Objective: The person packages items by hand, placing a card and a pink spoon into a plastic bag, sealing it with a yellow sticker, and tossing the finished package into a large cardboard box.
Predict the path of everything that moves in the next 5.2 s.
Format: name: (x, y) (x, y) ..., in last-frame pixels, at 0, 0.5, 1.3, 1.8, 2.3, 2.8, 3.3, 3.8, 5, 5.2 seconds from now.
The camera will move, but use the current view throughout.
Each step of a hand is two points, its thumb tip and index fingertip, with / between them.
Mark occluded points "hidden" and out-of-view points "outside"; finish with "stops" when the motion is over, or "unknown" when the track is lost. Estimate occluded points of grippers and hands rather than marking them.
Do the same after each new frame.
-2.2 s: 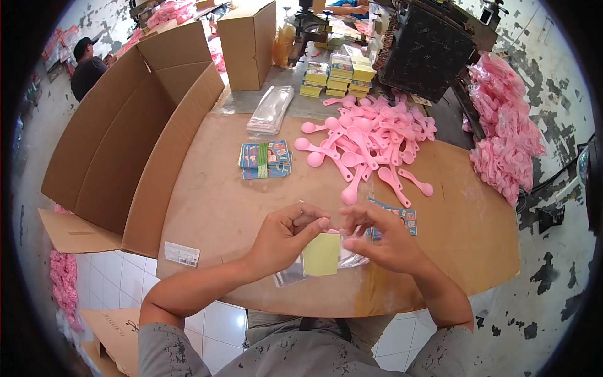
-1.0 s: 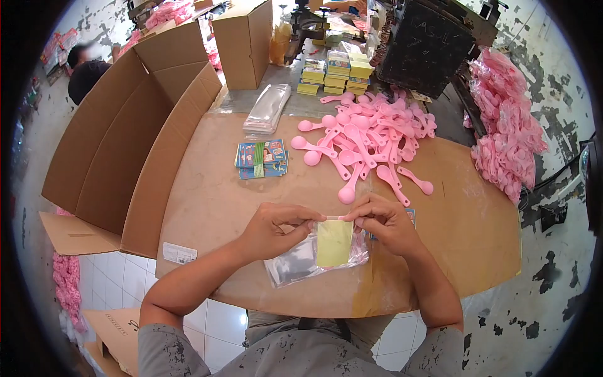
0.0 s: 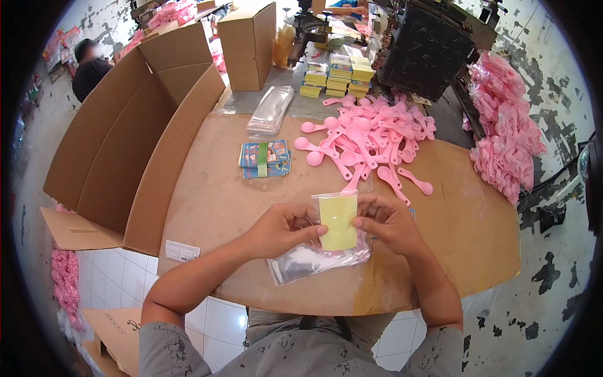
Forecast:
clear packet with yellow-backed card and spoon: (337, 223) (154, 131) hidden hidden hidden hidden hidden hidden hidden hidden
blue picture card with yellow back: hidden (399, 223) (360, 251) (348, 254) (368, 206) (346, 228) (323, 249) (320, 249) (321, 276) (319, 274)
clear plastic bag: hidden hidden (319, 242) (313, 246) (310, 244) (324, 248) (319, 252) (316, 252) (321, 269) (321, 253)
pink plastic spoon: (393, 185) (393, 185) (393, 185) (393, 185) (393, 185) (393, 185) (391, 180) (369, 215) (314, 270) (330, 259)
left hand: (320, 231)/(324, 222) (321, 228)/(322, 206) (326, 233)/(332, 218) (320, 226)/(321, 220) (322, 219)/(317, 202) (332, 243)/(336, 215) (332, 238)/(340, 217) (330, 235)/(337, 217) (330, 246)/(348, 232) (327, 253)/(344, 224)
right hand: (354, 220)/(348, 202) (405, 221)/(403, 203) (361, 255)/(358, 247) (359, 252)/(351, 244) (377, 212)/(378, 191) (360, 224)/(359, 206) (396, 189)/(403, 182) (381, 214)/(377, 206) (353, 253)/(350, 244) (357, 240)/(354, 230)

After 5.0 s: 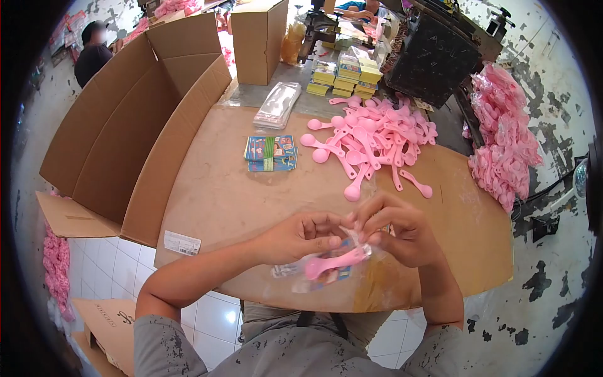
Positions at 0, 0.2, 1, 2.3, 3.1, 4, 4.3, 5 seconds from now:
blue picture card with yellow back: (330, 270) (328, 269) (322, 261) (325, 246) (340, 242) (341, 242) (341, 238) (167, 79)
clear plastic bag: (330, 264) (332, 247) (324, 256) (327, 242) (341, 239) (341, 242) (341, 238) (168, 77)
pink plastic spoon: (334, 262) (352, 249) hidden (345, 224) (351, 238) (350, 243) (349, 241) (180, 62)
left hand: (338, 241)/(355, 229) (336, 248)/(354, 220) (334, 228)/(342, 207) (329, 214)/(341, 212) (329, 222)/(332, 215) (325, 223)/(330, 216) (326, 220)/(328, 208) (210, 127)/(238, 112)
right hand: (364, 248)/(362, 239) (369, 235)/(367, 225) (353, 221)/(350, 207) (418, 220)/(417, 203) (360, 218)/(356, 215) (365, 226)/(359, 221) (361, 226)/(355, 212) (406, 207)/(407, 190)

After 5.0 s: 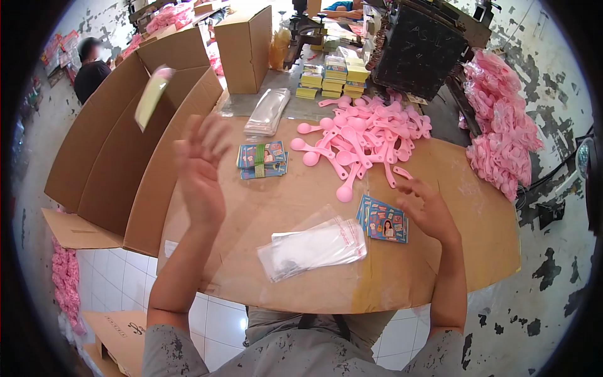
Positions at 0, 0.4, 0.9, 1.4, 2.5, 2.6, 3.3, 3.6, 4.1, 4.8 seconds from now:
blue picture card with yellow back: (388, 224) (389, 219) (365, 208) (345, 226) (316, 245) (315, 246) (311, 258) (308, 269) (310, 266) (314, 262)
clear plastic bag: (309, 243) (312, 244) (309, 243) (319, 248) (313, 251) (313, 251) (314, 257) (313, 261) (321, 237) (320, 256)
pink plastic spoon: (405, 174) (405, 174) (405, 174) (405, 174) (363, 203) (355, 196) (312, 243) (305, 259) (330, 226) hidden
left hand: (194, 141)/(219, 123) (312, 230)/(308, 218) (320, 222)/(319, 199) (328, 243)/(335, 213) (328, 238)/(334, 216) (328, 237)/(333, 213) (328, 231)/(339, 221) (328, 243)/(342, 231) (328, 252)/(338, 206) (318, 238)/(325, 206)
right hand: (399, 204)/(399, 186) (396, 217)/(398, 207) (372, 211)/(374, 191) (357, 223)/(357, 203) (373, 193)/(376, 162) (365, 191)/(370, 156) (352, 209)/(339, 206) (339, 230)/(330, 220) (364, 210)/(364, 204) (332, 222)/(326, 205)

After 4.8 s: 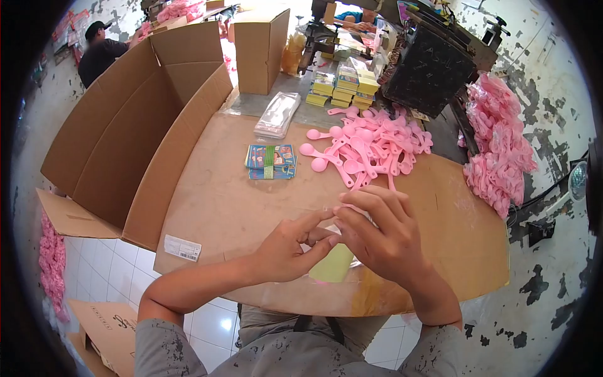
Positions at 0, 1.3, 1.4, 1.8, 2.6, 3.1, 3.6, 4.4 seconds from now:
blue picture card with yellow back: (332, 263) (331, 260) (328, 262) (338, 249) (341, 243) (341, 243) (339, 225) hidden
clear plastic bag: (332, 258) (331, 256) (329, 258) (339, 246) (341, 243) (341, 244) (339, 228) hidden
pink plastic spoon: hidden hidden hidden (339, 254) (339, 247) (341, 250) (339, 237) hidden
left hand: (331, 241)/(339, 211) (333, 241)/(346, 214) (330, 238)/(342, 210) (333, 228)/(342, 217) (328, 226)/(339, 220) (329, 226)/(338, 220) (323, 224)/(327, 222) (327, 237)/(325, 225)
right hand: (349, 226)/(346, 210) (463, 218)/(462, 216) (505, 220)/(507, 209) (462, 212)/(466, 199) (362, 228)/(356, 224) (360, 231)/(355, 220) (372, 227)/(368, 211) (392, 229)/(395, 221)

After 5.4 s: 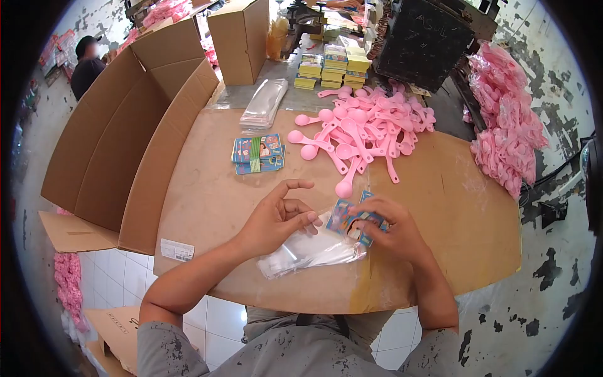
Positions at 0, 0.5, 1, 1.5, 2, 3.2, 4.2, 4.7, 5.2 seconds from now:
blue picture card with yellow back: (353, 221) (341, 234) (337, 237) (307, 244) (309, 240) (305, 256) (330, 260) (317, 271) (325, 257)
clear plastic bag: (300, 243) (301, 246) (311, 249) (300, 248) (304, 244) (305, 252) (331, 255) (319, 267) (324, 252)
pink plastic spoon: (390, 167) (390, 167) (390, 167) (390, 167) (381, 164) (296, 252) (303, 272) (308, 283) (319, 266)
left hand: (313, 216)/(311, 188) (317, 225)/(321, 199) (322, 240)/(331, 210) (317, 224)/(322, 201) (316, 219)/(322, 205) (318, 228)/(329, 220) (332, 226)/(341, 204) (326, 244)/(338, 219) (321, 224)/(330, 202)
right hand: (362, 226)/(354, 211) (352, 236)/(341, 221) (344, 233)/(339, 216) (371, 193)/(373, 183) (400, 176)/(399, 166) (350, 220)/(342, 202) (355, 209)/(353, 196) (363, 200)/(364, 186) (483, 198)/(487, 179)

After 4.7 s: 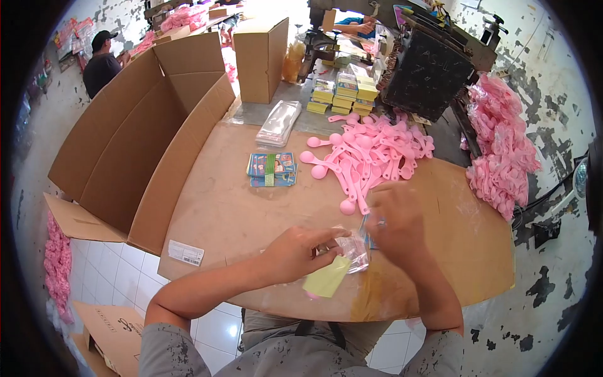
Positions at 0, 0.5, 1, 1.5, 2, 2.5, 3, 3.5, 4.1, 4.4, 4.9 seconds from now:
blue picture card with yellow back: (326, 276) (333, 264) (336, 248) (340, 247) (342, 248) (341, 249) (332, 209) hidden hidden hidden hidden
clear plastic bag: (328, 272) (333, 259) (336, 246) (340, 246) (342, 248) (341, 249) (332, 212) hidden hidden hidden hidden
pink plastic spoon: (320, 284) (331, 269) (335, 251) (339, 248) (341, 251) (341, 254) (335, 225) hidden hidden hidden hidden
blue picture card with yellow back: (390, 230) (390, 230) (390, 230) (390, 230) (390, 230) (390, 230) (390, 230) (393, 234) (363, 235) (374, 222) (357, 245)
left hand: (335, 252)/(347, 230) (332, 234)/(340, 215) (326, 224)/(332, 208) (330, 228)/(335, 223) (327, 232)/(337, 225) (328, 233)/(332, 228) (309, 207)/(313, 197) (324, 242)/(324, 227) (322, 230)/(325, 222) (330, 232)/(330, 217) (335, 249)/(341, 224)
right hand: (370, 213)/(372, 202) (476, 218)/(480, 201) (344, 239)/(337, 221) (356, 232)/(353, 226) (365, 235)/(358, 228) (357, 233)/(353, 220) (375, 227)/(370, 205) (395, 236)/(396, 223) (365, 238)/(361, 229) (378, 229)/(374, 213) (361, 245)/(354, 231)

